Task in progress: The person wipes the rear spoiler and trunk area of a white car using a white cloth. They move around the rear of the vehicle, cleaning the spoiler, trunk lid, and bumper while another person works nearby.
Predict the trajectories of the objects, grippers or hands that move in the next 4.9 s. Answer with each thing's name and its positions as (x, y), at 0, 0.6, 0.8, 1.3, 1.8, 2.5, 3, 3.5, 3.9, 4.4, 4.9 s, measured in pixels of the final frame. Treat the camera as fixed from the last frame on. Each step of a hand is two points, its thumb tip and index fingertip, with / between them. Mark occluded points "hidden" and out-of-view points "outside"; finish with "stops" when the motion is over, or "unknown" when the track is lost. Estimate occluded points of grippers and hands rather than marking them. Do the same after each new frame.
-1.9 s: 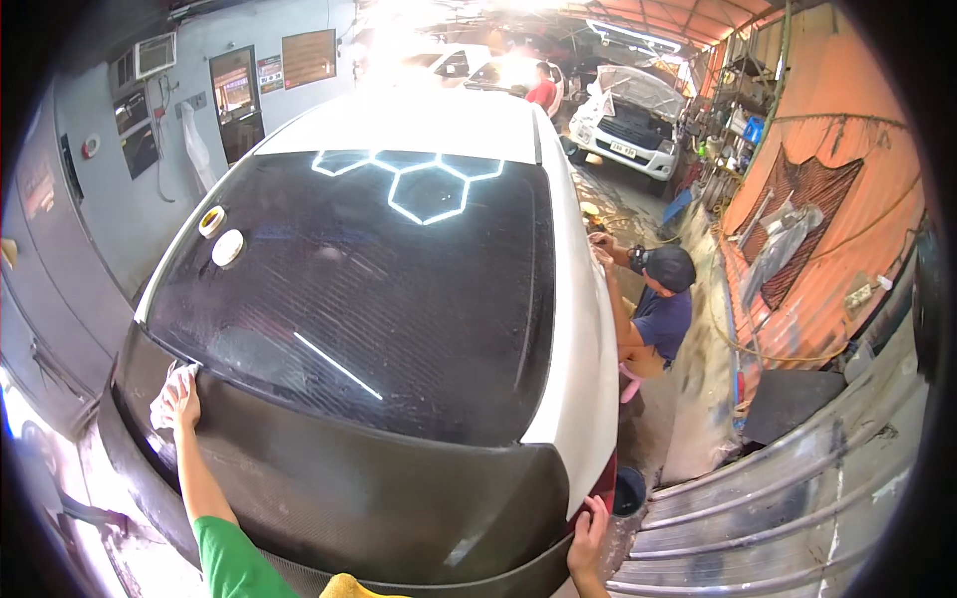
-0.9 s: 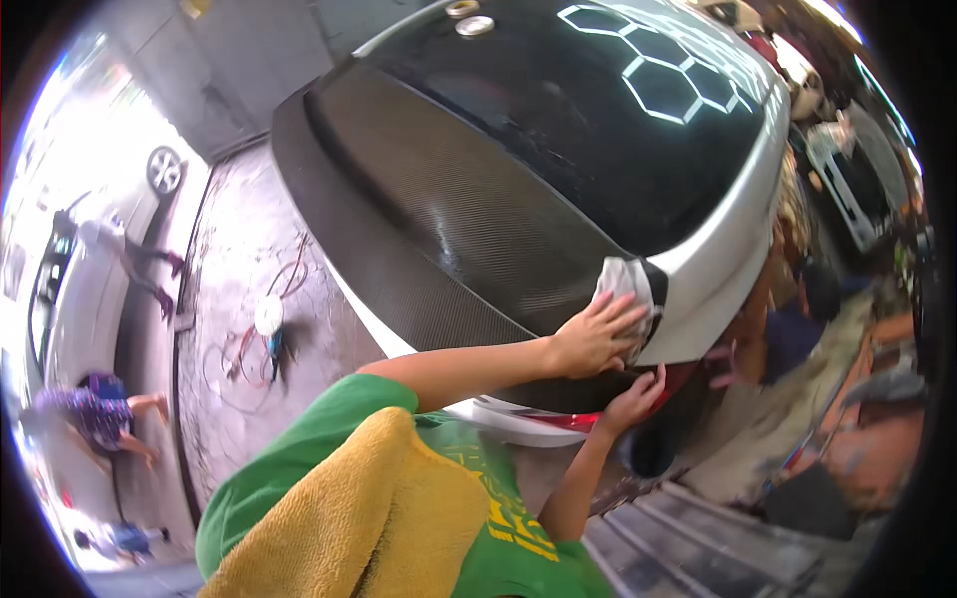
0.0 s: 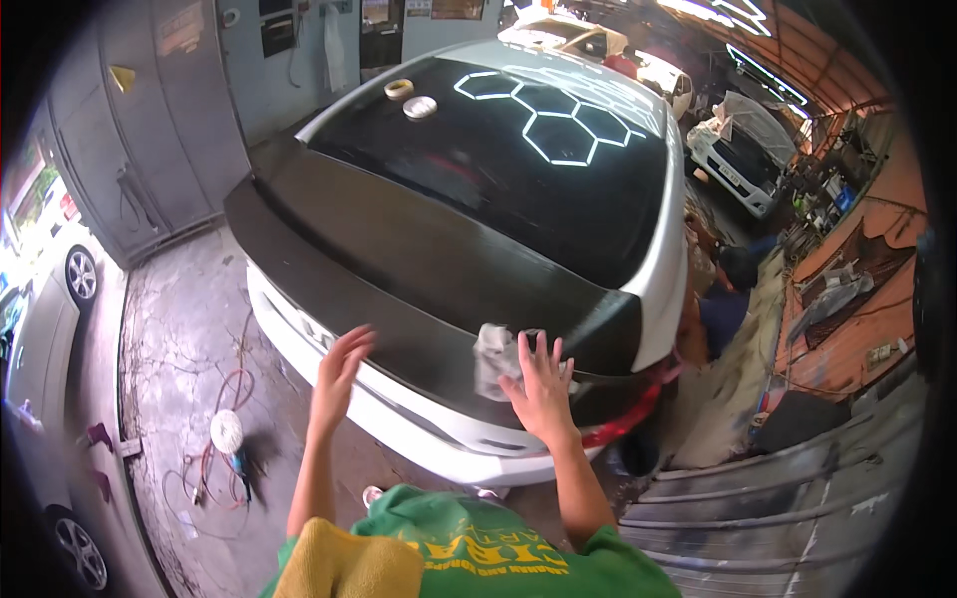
white wiping cloth: (504, 362) (304, 252) (282, 216) (300, 172) (336, 205) (306, 170) (293, 173) (444, 289) (298, 167) (278, 209) (366, 326)
left hand: (362, 358)/(364, 338) (265, 493)/(265, 492) (269, 458)/(269, 457) (197, 360)/(197, 359) (241, 251)/(246, 252) (286, 167)/(292, 169) (281, 164)/(290, 167) (283, 161)/(291, 170) (284, 159)/(291, 172) (291, 165)/(295, 174) (282, 167)/(284, 159)
right hand: (504, 376)/(525, 333) (285, 287)/(284, 253) (257, 240)/(265, 216) (273, 171)/(292, 161) (326, 224)/(330, 201) (294, 184)/(301, 164) (280, 196)/(278, 172) (433, 265)/(466, 271) (287, 182)/(289, 167) (264, 226)/(277, 208) (353, 332)/(368, 326)

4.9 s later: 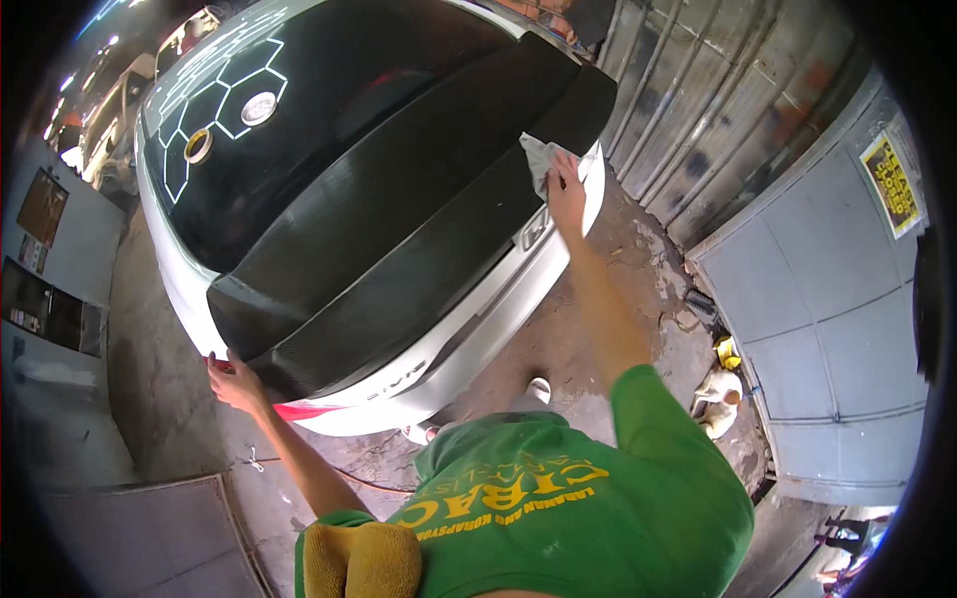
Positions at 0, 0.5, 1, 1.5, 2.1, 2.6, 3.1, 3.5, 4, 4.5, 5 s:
white wiping cloth: (544, 161) (466, 278) (562, 172) (574, 126) (664, 164) (638, 135) (568, 57) (521, 53) (480, 30) (450, 7) (499, 56)
left hand: (232, 351)/(218, 351) (395, 259)/(377, 249) (356, 284)/(336, 296) (356, 289)/(341, 298) (571, 89)/(563, 83) (573, 83)/(569, 76) (567, 83)/(561, 89) (575, 97)/(574, 105) (572, 113)/(576, 121) (578, 128)/(592, 140) (589, 135)/(602, 155)
right hand: (544, 179)/(542, 162) (450, 291)/(464, 266) (546, 191)/(555, 169) (570, 135)/(568, 128) (672, 152)/(656, 155) (639, 123)/(627, 122) (573, 51)/(559, 53) (534, 62)/(520, 54) (487, 35)/(480, 35) (451, 9)/(442, 7) (516, 63)/(512, 60)

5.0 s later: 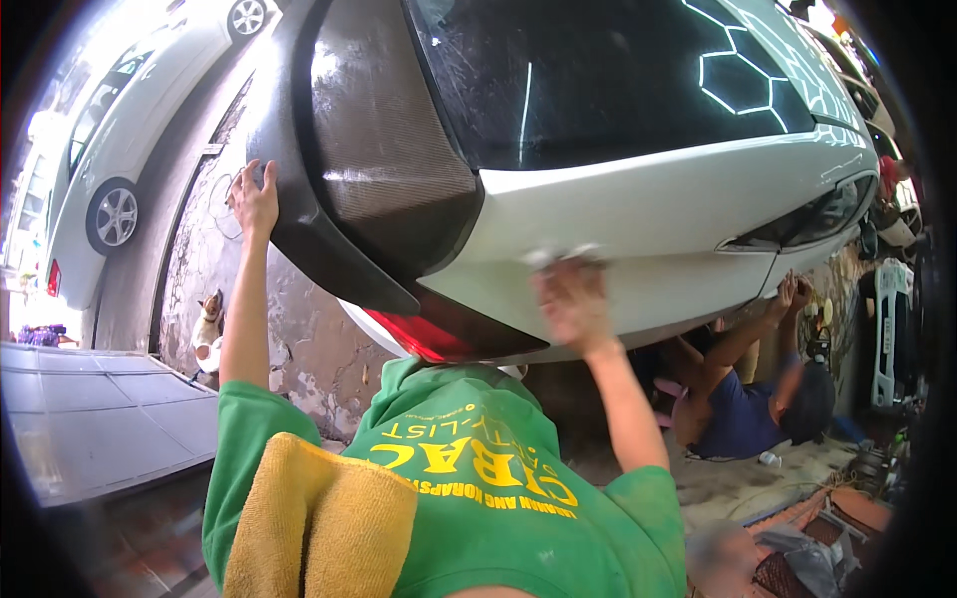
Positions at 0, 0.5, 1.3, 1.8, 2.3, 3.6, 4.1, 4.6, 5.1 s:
white wiping cloth: (567, 269) (451, 284) (469, 313) (712, 266) (534, 263) (575, 239) (326, 212) (305, 109) (445, 104)
left hand: (272, 165)/(254, 161) (291, 156)/(274, 144) (302, 153)/(284, 134) (263, 162)/(245, 157) (245, 169)/(226, 174) (239, 183)/(251, 177) (347, 449)/(350, 456) (311, 404)/(316, 403) (290, 353)/(293, 358)
right hand: (544, 304)/(536, 275) (425, 336)/(423, 315) (431, 319)/(464, 298) (701, 251)/(725, 259) (521, 283)/(543, 250) (564, 264)/(567, 241) (315, 232)/(316, 181) (303, 134)/(286, 106) (430, 93)/(455, 67)

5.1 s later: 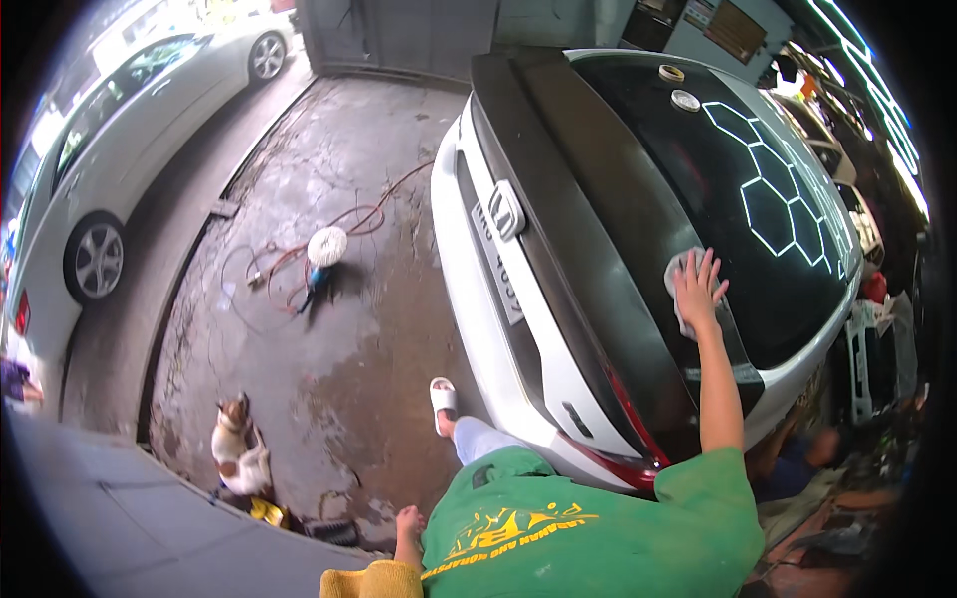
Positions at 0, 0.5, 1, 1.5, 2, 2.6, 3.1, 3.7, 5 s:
white wiping cloth: (686, 287) (601, 151) (513, 114) (503, 75) (601, 140) (552, 104) (580, 231) (423, 266) (509, 263)
left hand: (414, 501)/(417, 506) (333, 370)/(336, 372) (340, 316)/(337, 318) (324, 240)/(325, 246) (349, 205)/(350, 211) (374, 145)/(374, 152) (327, 207)/(325, 214) (416, 259)/(412, 288) (508, 258)/(503, 250)
right hand: (676, 274)/(692, 252) (617, 137)/(610, 129) (492, 137)/(499, 101) (487, 94)/(486, 78) (588, 130)/(612, 123) (545, 117)/(540, 102) (568, 224)/(588, 213) (414, 268)/(434, 273) (457, 561)/(461, 554)

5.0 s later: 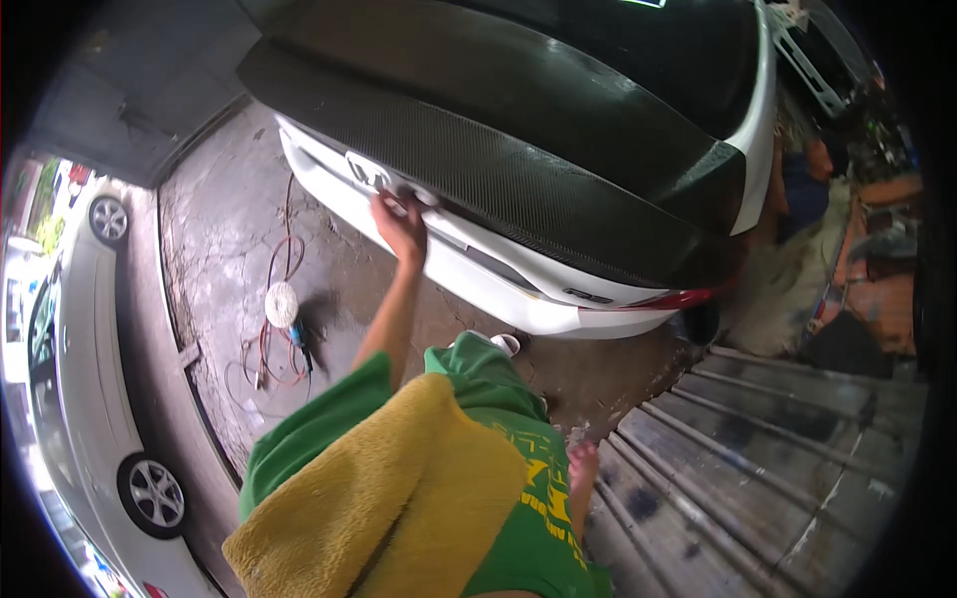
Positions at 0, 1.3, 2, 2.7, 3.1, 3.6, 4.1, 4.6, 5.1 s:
white wiping cloth: (410, 200) (665, 374) (600, 204) (784, 274) (512, 24) (609, 88) (693, 189) (646, 233) (732, 308)
left hand: (405, 197)/(395, 195) (609, 355)/(611, 341) (350, 55)/(348, 47) (309, 72)/(298, 64) (312, 79)/(302, 76) (300, 82)/(293, 84) (304, 75)/(296, 80) (471, 76)/(471, 68) (735, 334)/(732, 302)
right hand: (577, 447)/(576, 438) (691, 372)/(681, 350) (547, 211)/(569, 172) (784, 261)/(783, 260) (469, 53)/(479, 23) (586, 105)/(593, 81) (682, 213)/(690, 186) (643, 264)/(631, 246) (750, 343)/(750, 303)

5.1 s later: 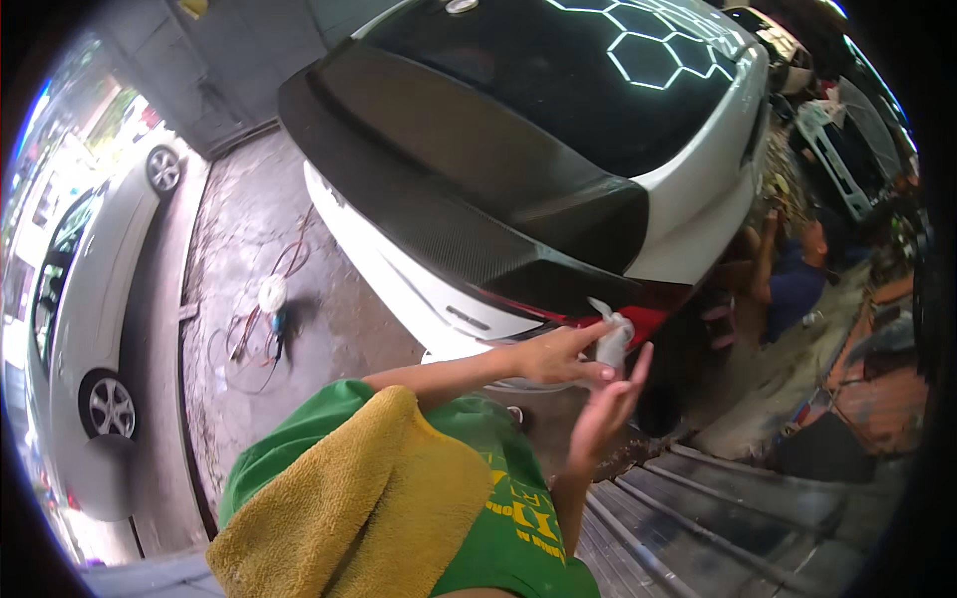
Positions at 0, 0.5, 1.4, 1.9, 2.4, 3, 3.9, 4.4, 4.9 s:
white wiping cloth: (612, 342) (450, 213) (325, 118) (307, 96) (377, 67) (442, 96) (397, 111) (568, 212) (424, 180)
left hand: (609, 371)/(619, 340) (493, 239)/(478, 191) (338, 116)/(332, 106) (319, 87)/(316, 87) (390, 63)/(388, 57) (465, 96)/(454, 83) (419, 116)/(418, 104) (563, 246)/(591, 219) (430, 187)/(426, 188)
right hand: (630, 384)/(653, 350) (683, 381)/(665, 344) (644, 318)/(660, 315) (664, 353)/(669, 357) (655, 373)/(660, 378) (639, 326)/(654, 326) (626, 285)/(645, 280) (641, 302)/(662, 297) (642, 299)/(665, 299)

